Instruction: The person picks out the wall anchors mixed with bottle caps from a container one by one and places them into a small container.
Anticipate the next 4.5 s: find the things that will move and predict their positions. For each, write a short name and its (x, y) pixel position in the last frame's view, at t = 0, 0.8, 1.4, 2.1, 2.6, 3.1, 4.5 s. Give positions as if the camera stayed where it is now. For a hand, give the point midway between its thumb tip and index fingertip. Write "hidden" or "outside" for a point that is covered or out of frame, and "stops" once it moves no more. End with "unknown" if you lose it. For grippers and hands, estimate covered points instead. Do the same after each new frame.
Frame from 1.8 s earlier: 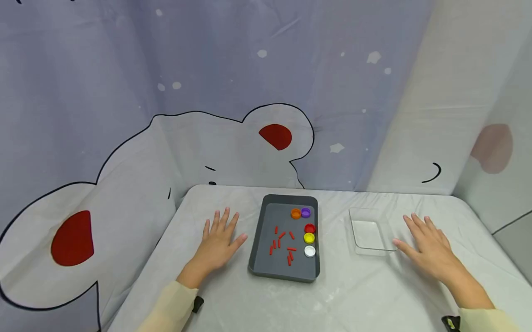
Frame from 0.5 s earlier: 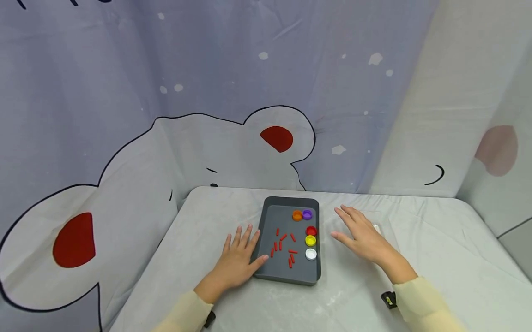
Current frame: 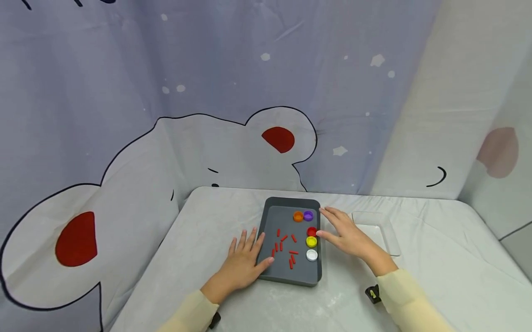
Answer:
red wall anchor: (294, 238) (294, 238) (294, 238) (294, 238) (293, 238) (295, 238) (336, 223)
right hand: (315, 220) (296, 225) (289, 235) (289, 237) (290, 238) (291, 238) (332, 224)

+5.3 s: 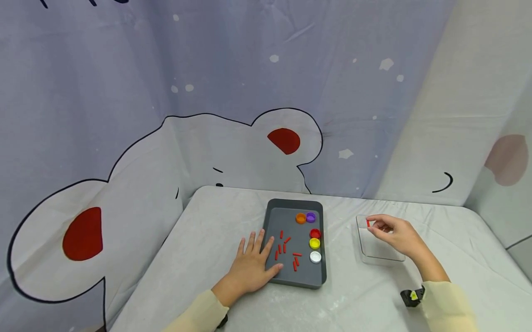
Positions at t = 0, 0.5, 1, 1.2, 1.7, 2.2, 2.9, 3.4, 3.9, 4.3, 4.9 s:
red wall anchor: (368, 223) (375, 222) (365, 243) stops
right hand: (363, 224) (369, 222) (370, 221) (365, 221) (339, 224) (319, 230) (299, 239) (294, 248) (293, 250) stops

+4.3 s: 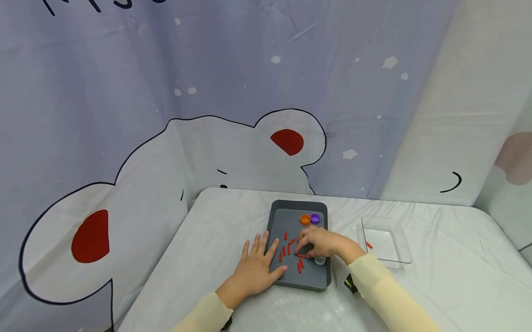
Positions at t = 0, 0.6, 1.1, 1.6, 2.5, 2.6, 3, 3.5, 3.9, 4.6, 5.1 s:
red wall anchor: (301, 255) (302, 256) (302, 255) (302, 253) (313, 233) (317, 232) (333, 226) (354, 223) (370, 224) (380, 233) (382, 245)
right hand: (298, 253) (298, 255) (298, 255) (299, 252) (310, 234) (314, 233) (329, 227) (350, 224) (365, 224) (377, 224) (361, 225)

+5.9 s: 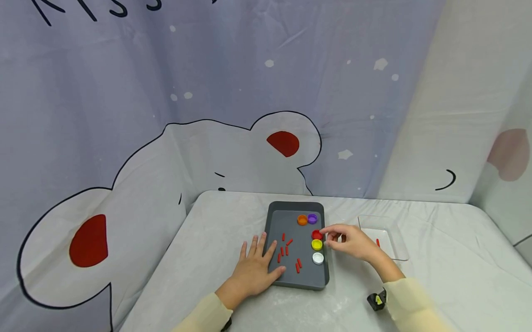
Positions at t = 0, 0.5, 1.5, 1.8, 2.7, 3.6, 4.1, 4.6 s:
red wall anchor: (299, 263) (299, 263) (299, 263) (299, 263) (299, 264) (300, 261) (313, 245) (331, 241)
right hand: (320, 238) (310, 245) (301, 252) (297, 259) (295, 262) (297, 259) (309, 245) (326, 241)

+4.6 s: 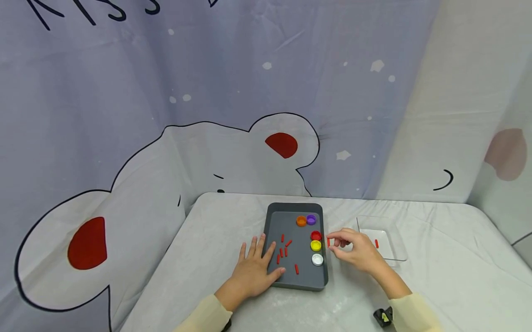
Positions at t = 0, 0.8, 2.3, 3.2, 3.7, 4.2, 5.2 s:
red wall anchor: (329, 242) (363, 232) (368, 235) stops
right hand: (325, 242) (359, 232) (328, 237) (300, 257) (292, 264) stops

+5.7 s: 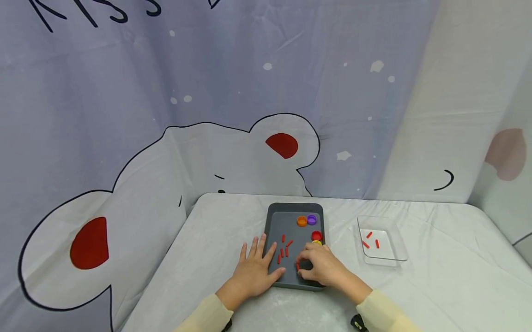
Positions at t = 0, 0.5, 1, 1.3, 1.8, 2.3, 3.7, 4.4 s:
red wall anchor: (298, 267) (305, 258) (320, 252) (328, 250) (344, 244) (365, 240) (382, 241) hidden
right hand: (295, 266) (301, 258) (314, 251) (323, 249) (340, 244) (360, 240) (382, 228) (347, 229)

